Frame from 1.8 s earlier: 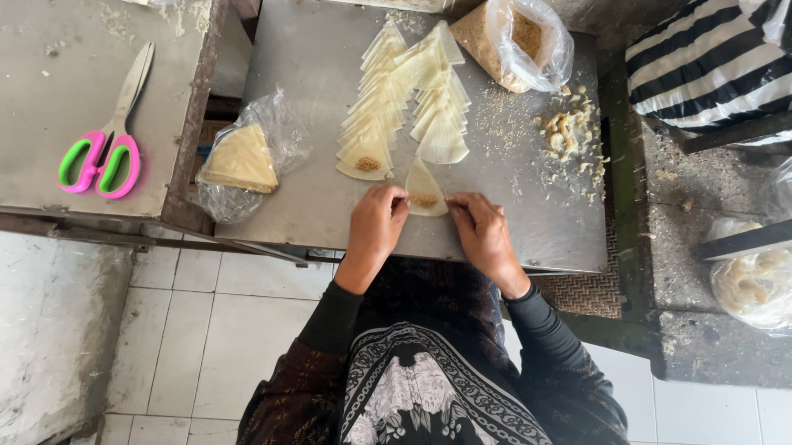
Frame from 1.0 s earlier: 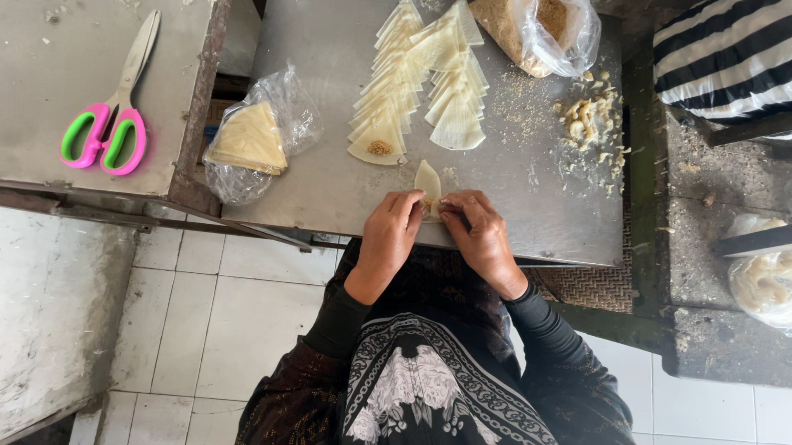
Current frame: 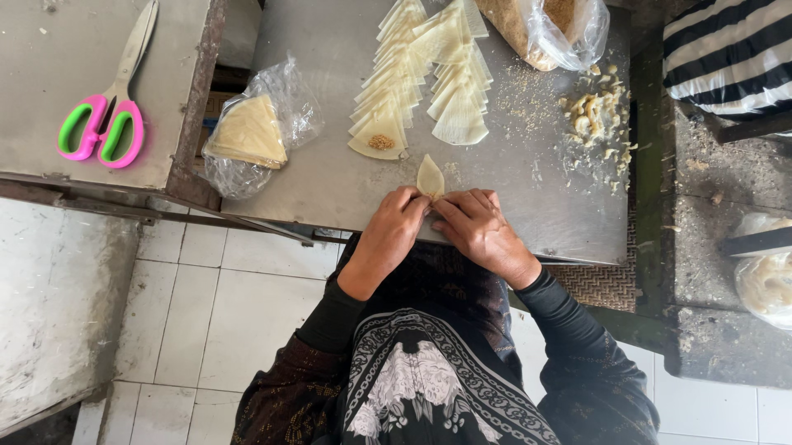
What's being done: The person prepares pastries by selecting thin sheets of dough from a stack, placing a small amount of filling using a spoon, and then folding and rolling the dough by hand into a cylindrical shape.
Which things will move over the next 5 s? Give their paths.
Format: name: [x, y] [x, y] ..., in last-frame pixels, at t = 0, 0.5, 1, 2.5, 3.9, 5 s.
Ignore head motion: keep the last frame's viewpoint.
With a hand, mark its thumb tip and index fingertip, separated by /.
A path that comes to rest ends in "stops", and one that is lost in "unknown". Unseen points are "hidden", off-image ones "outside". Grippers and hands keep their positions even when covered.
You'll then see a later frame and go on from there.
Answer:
triangular dough sheet with filling: [431, 183] [432, 185] [430, 188] [430, 183] [435, 194] [470, 170]
left hand: [426, 213]/[428, 200] [424, 212]/[428, 203] [423, 206]/[421, 197] [422, 192]/[419, 189] [420, 202]/[422, 190] [370, 160]/[361, 145]
right hand: [443, 224]/[436, 199] [444, 213]/[436, 199] [441, 214]/[437, 201] [442, 202]/[437, 187] [456, 218]/[441, 192] [481, 174]/[483, 156]

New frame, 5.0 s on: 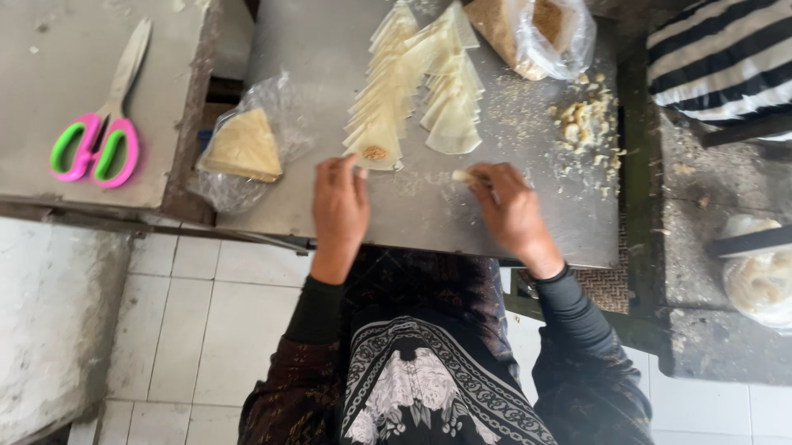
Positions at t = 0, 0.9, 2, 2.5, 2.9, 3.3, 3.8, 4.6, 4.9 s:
triangular dough sheet with filling: [375, 148] [385, 149] [435, 203] [440, 195] stops
left hand: [365, 169]/[357, 155] [365, 163]/[357, 155] [417, 216]/[412, 204] [432, 214]/[430, 202] [432, 218]/[433, 205] [437, 228]/[435, 207] [438, 220]/[435, 206] [430, 202]/[425, 195] [434, 214]/[430, 207]
right hand: [475, 180]/[477, 163] [477, 163]/[475, 141] [467, 215]/[465, 200] [455, 215]/[460, 192] [450, 218]/[448, 205] [455, 228]/[446, 208] [451, 226]/[445, 205] [448, 217]/[444, 202] [444, 210]/[443, 202]

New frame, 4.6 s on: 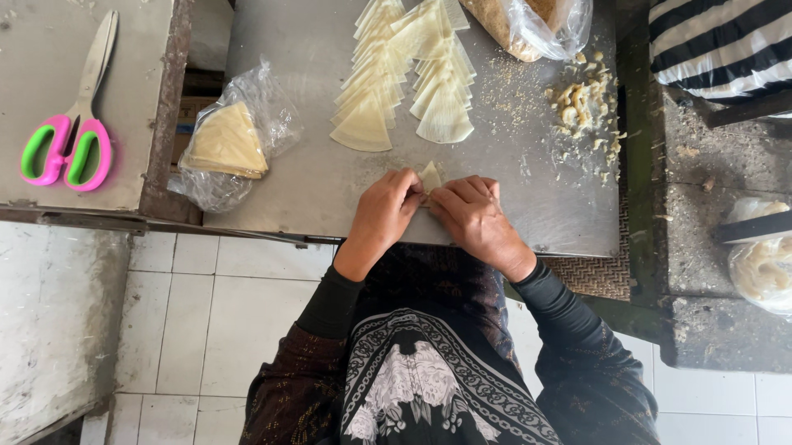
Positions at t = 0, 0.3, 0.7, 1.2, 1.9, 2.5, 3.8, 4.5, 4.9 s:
triangular dough sheet with filling: [429, 182] [431, 182] [428, 181] [429, 179] [429, 175] [426, 162] hidden hidden hidden
triangular dough sheet: hidden hidden hidden hidden hidden hidden [450, 114] [446, 129] [441, 155]
left hand: [422, 194]/[417, 187] [427, 206]/[423, 199] [425, 198]/[418, 192] [424, 192]/[416, 186] [421, 183]/[417, 181] [420, 171]/[420, 155] [431, 125]/[419, 119] [430, 131]/[423, 126] [421, 157]/[415, 152]
right hand: [441, 209]/[437, 194] [437, 202]/[435, 194] [435, 203]/[435, 193] [435, 198]/[434, 186] [441, 189]/[433, 176] [452, 178]/[431, 146] outside [565, 39]/[570, 24] [577, 42]/[582, 27]

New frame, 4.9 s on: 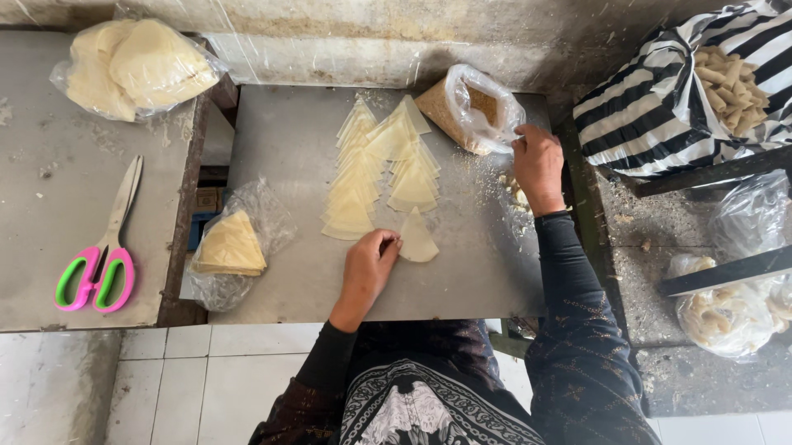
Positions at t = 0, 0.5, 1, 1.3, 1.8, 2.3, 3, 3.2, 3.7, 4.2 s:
white plastic spoon: [511, 133] [497, 137] [511, 127] [484, 170] [433, 256] [435, 254] [504, 135] [507, 155] stops
left hand: [399, 242]/[394, 238] [393, 256]/[388, 247] [393, 256]/[388, 248] [391, 257]/[386, 247] [391, 257]/[386, 247] [391, 257]/[387, 246] [393, 253]/[389, 245] [393, 253]/[391, 245] [399, 257]/[397, 245] [399, 258]/[397, 247]
right hand: [516, 141]/[517, 131] [514, 145]/[512, 142] [538, 145]/[538, 142] [524, 194]/[523, 188] [474, 263]/[471, 259] [476, 263]/[473, 260] [535, 143]/[532, 142] [522, 167]/[516, 156] [438, 266]/[433, 256] [430, 266]/[429, 250]

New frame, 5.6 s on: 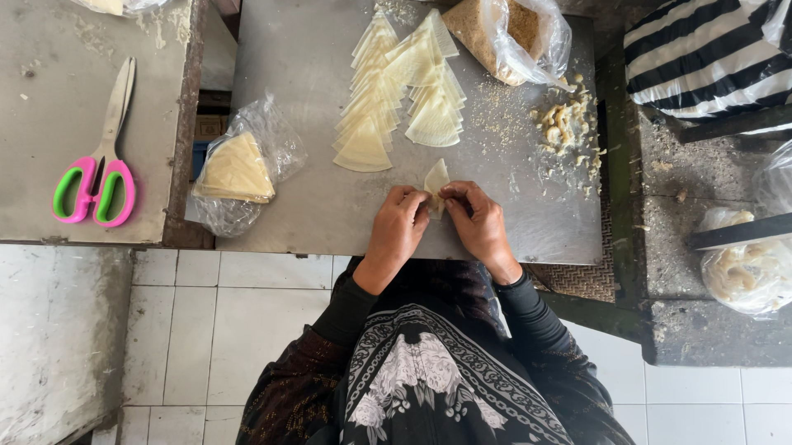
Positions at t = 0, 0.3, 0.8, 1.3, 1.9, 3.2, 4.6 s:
right hand: [450, 201]/[448, 187] [447, 198]/[451, 178] [446, 200]/[451, 185] [442, 210]/[448, 193] [449, 219]/[441, 199] [442, 206]/[438, 194] [447, 196]/[440, 188]

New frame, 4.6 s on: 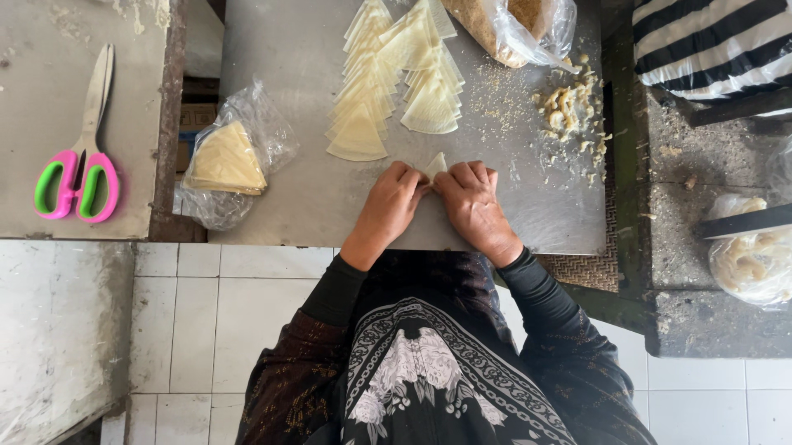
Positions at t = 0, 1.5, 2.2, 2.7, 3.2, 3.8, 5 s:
triangular dough sheet: [434, 172] [427, 165] [429, 151] hidden hidden hidden hidden
triangular dough sheet: hidden hidden hidden [438, 117] [433, 118] [433, 171] [431, 175]
white plastic spoon: [556, 62] [556, 62] [556, 62] [556, 62] [556, 62] [544, 59] [471, 149]
left hand: [426, 189]/[421, 183] [419, 167]/[416, 161] [416, 160]/[414, 153] [418, 124]/[405, 119] [414, 123]/[407, 113] [412, 175]/[406, 167] [410, 177]/[405, 168]
right hand: [444, 191]/[437, 183] [454, 183]/[439, 151] [441, 160]/[440, 141] [585, 113]/[588, 108] outside [555, 66]/[561, 57] [524, 160]/[518, 158]

